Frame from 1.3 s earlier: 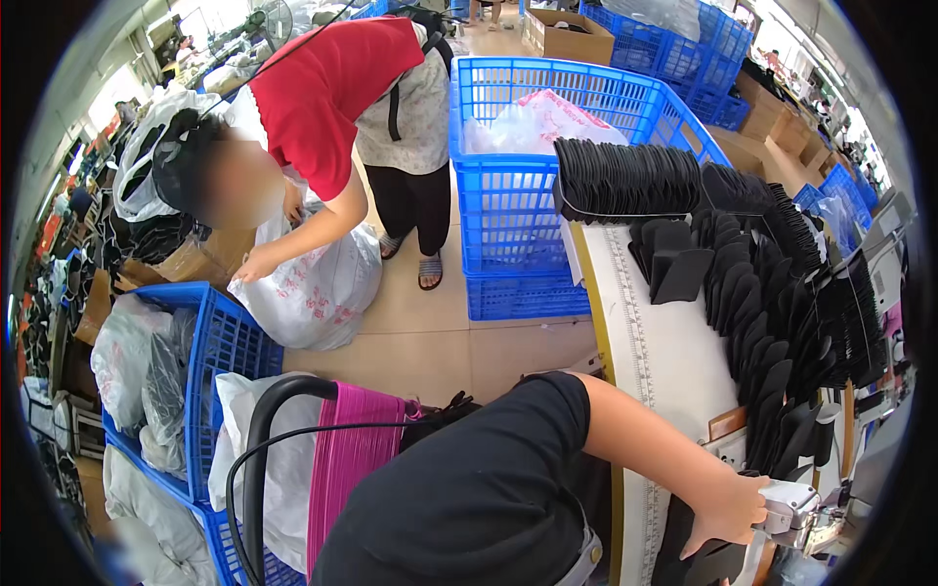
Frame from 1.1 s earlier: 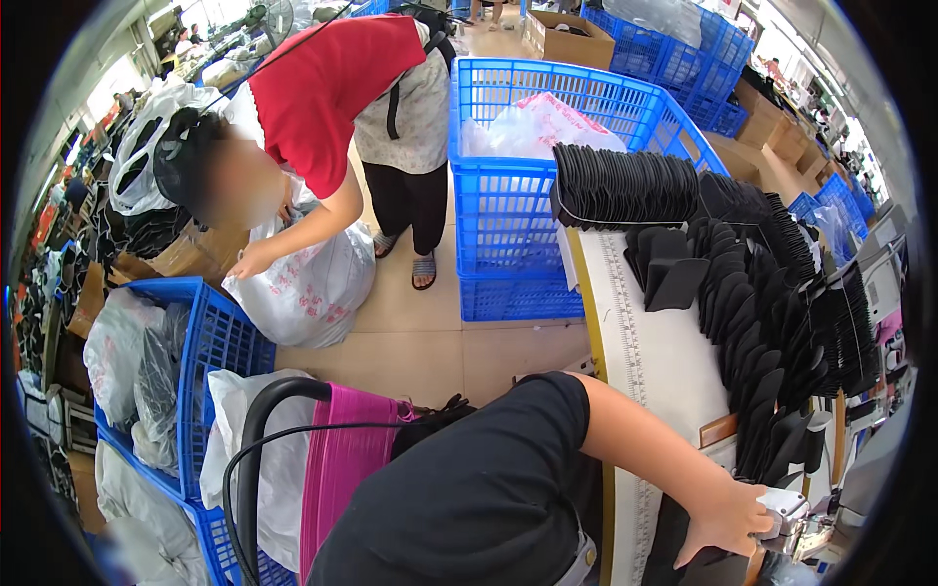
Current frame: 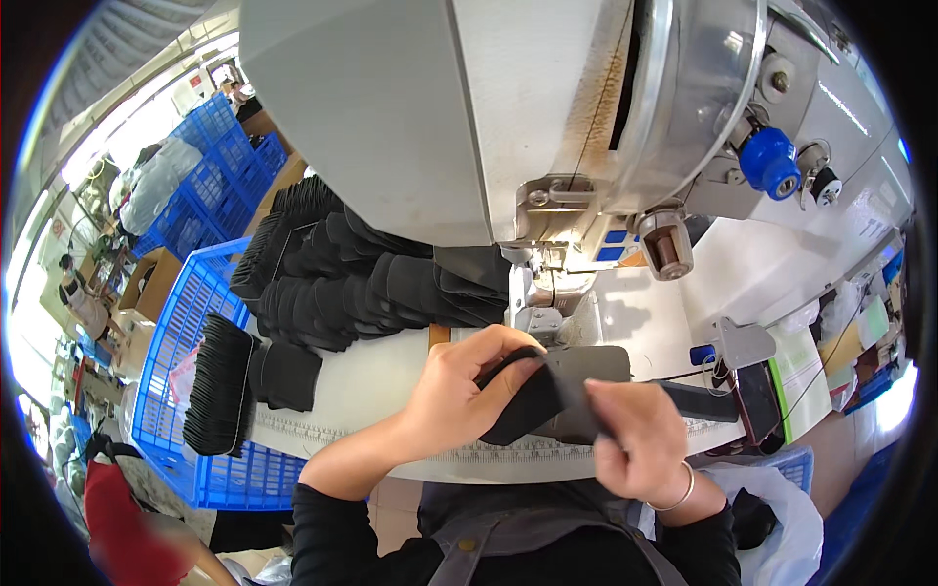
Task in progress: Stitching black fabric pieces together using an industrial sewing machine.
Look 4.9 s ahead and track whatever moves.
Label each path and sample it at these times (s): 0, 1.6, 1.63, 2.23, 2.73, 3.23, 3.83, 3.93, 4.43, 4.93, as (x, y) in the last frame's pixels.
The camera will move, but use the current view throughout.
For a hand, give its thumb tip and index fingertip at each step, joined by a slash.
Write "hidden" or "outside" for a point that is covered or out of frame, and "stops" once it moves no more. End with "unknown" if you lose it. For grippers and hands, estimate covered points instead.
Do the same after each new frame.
black fabric piece: (536, 401) (505, 391) (505, 391) (515, 349) (517, 341) (511, 336) (498, 319) (499, 318) (477, 282) (468, 284)
left hand: (529, 366)/(535, 353) (506, 336)/(510, 332) (506, 337)/(510, 334) (519, 280)/(523, 296) (519, 271)/(528, 287) (516, 267)/(527, 267) (535, 373)/(548, 343) (533, 367)/(546, 339) (503, 311)/(525, 293) (493, 280)/(509, 271)
right hand: (605, 418)/(605, 391) (567, 403)/(563, 390) (566, 404)/(564, 391) (571, 361)/(571, 366) (574, 347)/(577, 358) (570, 343)/(578, 362) (566, 340)/(566, 354) (565, 335)/(563, 351) (573, 343)/(567, 357) (592, 355)/(586, 368)

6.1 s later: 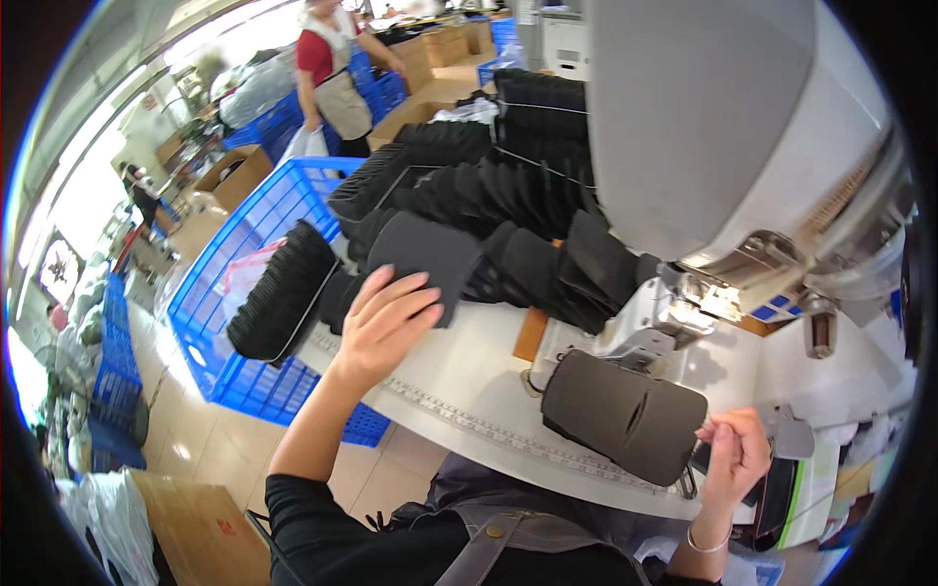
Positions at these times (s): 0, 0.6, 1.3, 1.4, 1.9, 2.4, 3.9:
black fabric piece: (422, 264) (394, 313) stops
black fabric piece: (623, 415) (625, 417) (646, 396) (644, 399) (640, 394) (636, 386) (641, 351)
left hand: (423, 317)/(432, 310) (447, 354)/(462, 331) (649, 381)/(628, 361) (646, 375)/(624, 355) (638, 354)/(646, 342) (644, 336)/(646, 328) (644, 289)/(642, 307)
right hand: (721, 422)/(713, 419) (657, 447)/(701, 386) (658, 424)/(677, 396) (651, 429)/(673, 398) (655, 425)/(661, 411) (654, 407)/(665, 396) (668, 383)/(661, 402)

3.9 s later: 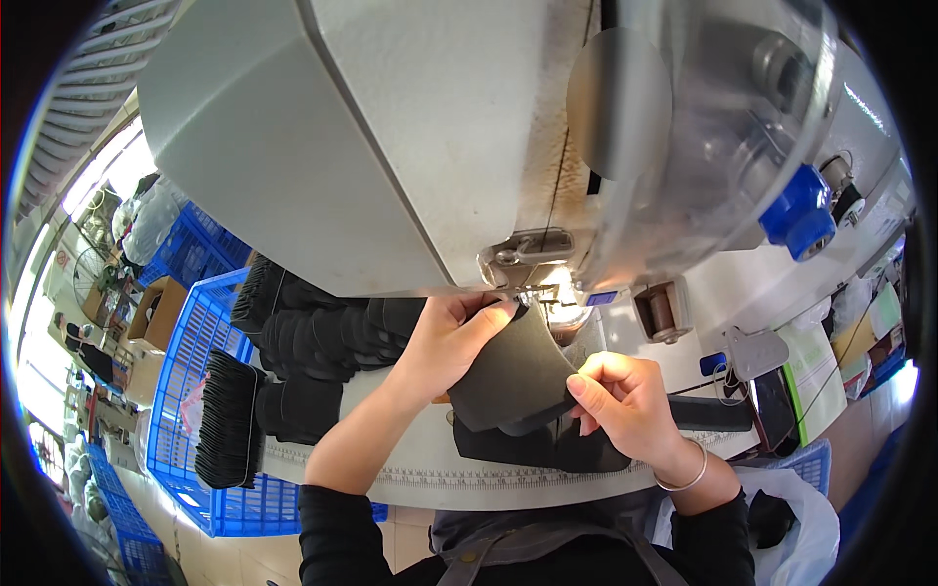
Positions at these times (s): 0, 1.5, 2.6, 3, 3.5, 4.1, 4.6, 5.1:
black fabric piece: (513, 374) (475, 320) (459, 321) (325, 392) (345, 405) stops
black fabric piece: (545, 448) (545, 448) (545, 448) (543, 428) (523, 431) (553, 421) (529, 401) (513, 437)
left hand: (507, 304)/(517, 320) (501, 343)/(510, 325) (490, 317)/(502, 308) (353, 425)/(355, 421) (461, 435)/(461, 384) (539, 423)/(515, 407) (516, 374)/(499, 363) (500, 379)/(503, 370)
right hand: (570, 383)/(575, 401) (566, 376)/(563, 392) (595, 408)/(604, 381) (604, 432)/(626, 361) (615, 375)/(616, 347) (584, 414)/(585, 405) (591, 408)/(586, 398) (562, 450)/(566, 442)

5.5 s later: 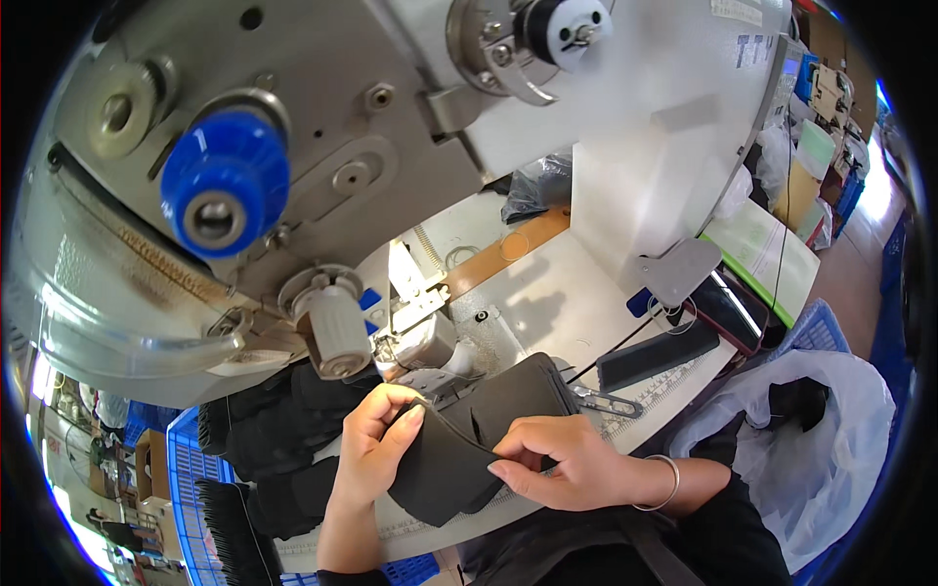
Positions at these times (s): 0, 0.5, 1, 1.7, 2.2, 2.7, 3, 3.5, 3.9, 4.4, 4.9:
black fabric piece: (443, 469) (438, 472) (436, 470) (437, 460) (397, 443) (384, 416) (382, 419) (380, 413) (377, 402) (339, 394) (325, 387)
left hand: (418, 410)/(421, 404) (411, 423)/(414, 415) (406, 428)/(407, 413) (408, 418)/(408, 409) (380, 376)/(393, 385) (374, 354)/(392, 348) (369, 351)/(393, 351) (374, 346)/(384, 337) (388, 394)/(373, 377) (405, 423)/(404, 398) (369, 372)/(368, 357)
right hand: (496, 471)/(506, 465) (493, 480)/(507, 471) (493, 478)/(508, 473) (497, 469)/(505, 464) (471, 436)/(484, 440) (464, 403)/(473, 415) (467, 402)/(473, 413) (463, 397)/(473, 410) (462, 397)/(474, 411) (434, 387)/(445, 404) (476, 421)/(480, 432)

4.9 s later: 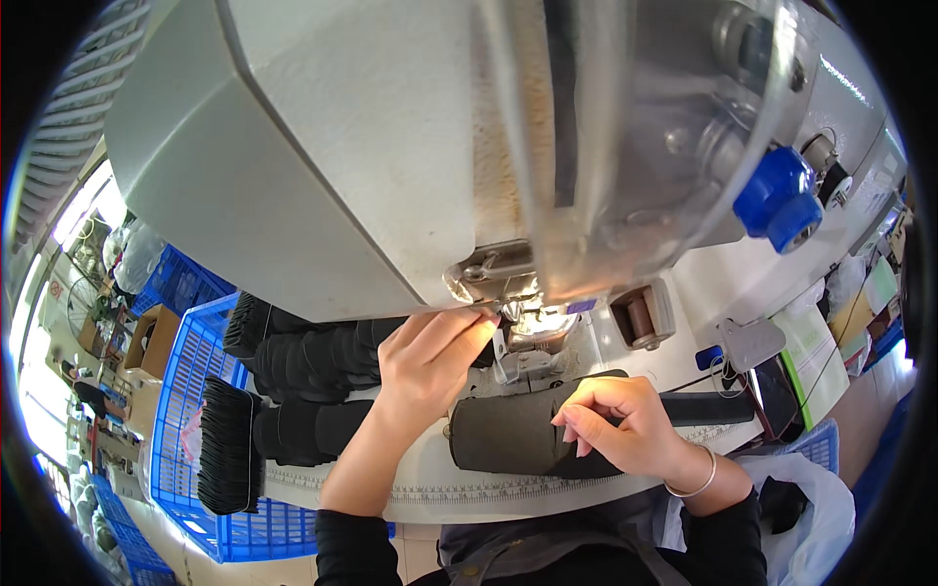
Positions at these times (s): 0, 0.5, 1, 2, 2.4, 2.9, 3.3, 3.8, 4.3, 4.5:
black fabric piece: (457, 337) (451, 338) (359, 362) (350, 426) stops
black fabric piece: (531, 431) (531, 431) (544, 432) (544, 449) (515, 421) (511, 419) (502, 389) (503, 390) (498, 384) (505, 381)
left hand: (476, 334)/(489, 320) (478, 329)/(490, 321) (396, 405)/(399, 401) (553, 444)/(529, 429) (506, 402)/(474, 400) (497, 364)/(504, 354) (490, 317)/(497, 333) (494, 319)/(499, 340) (490, 314)/(495, 330) (488, 341)/(479, 327)
right hand: (567, 412)/(562, 424) (593, 408)/(586, 418) (591, 433)/(608, 363) (564, 418)/(564, 382) (565, 427)/(567, 413) (566, 417)/(572, 413) (566, 382)/(567, 387) (566, 386)/(567, 391) (560, 385)/(566, 397) (562, 385)/(570, 400)

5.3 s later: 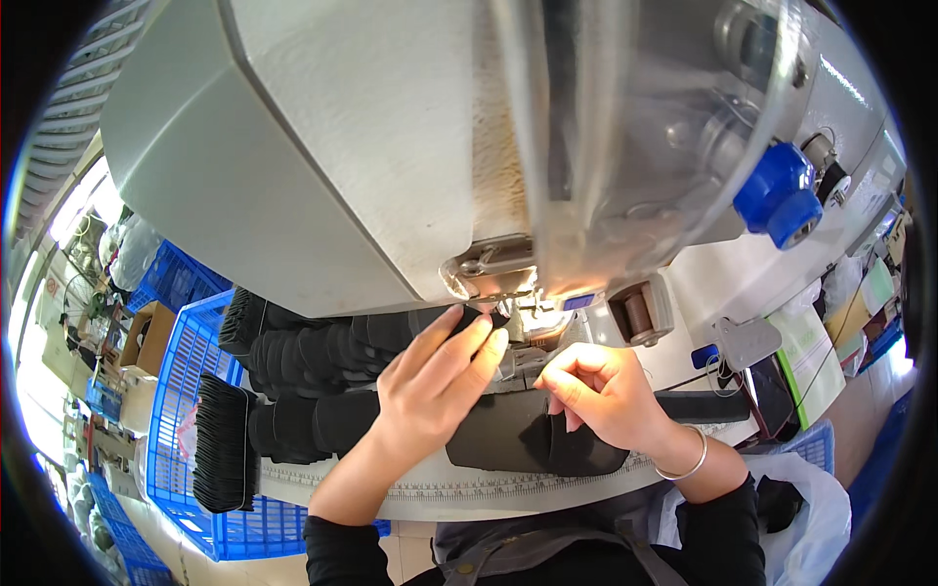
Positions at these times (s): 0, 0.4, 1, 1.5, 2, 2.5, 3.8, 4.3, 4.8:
black fabric piece: (454, 334) (450, 335) (424, 337) (349, 421) (365, 411) stops
black fabric piece: (532, 432) (532, 432) (532, 432) (540, 430) (545, 461) (513, 416) (501, 380) (481, 364) (471, 345)
left hand: (480, 360)/(494, 337) (471, 325)/(483, 317) (441, 342)/(456, 331) (401, 452)/(395, 432) (540, 432)/(524, 413) (496, 388)/(475, 387) (492, 319)/(499, 316) (528, 421)/(528, 390) (497, 379)/(506, 361)
right hand: (545, 376)/(541, 388) (563, 392)/(558, 403) (579, 424)/(586, 380) (593, 439)/(611, 369) (556, 426)/(561, 351) (562, 425)/(564, 407) (562, 375)/(565, 383) (559, 381)/(560, 393) (545, 373)/(546, 390)

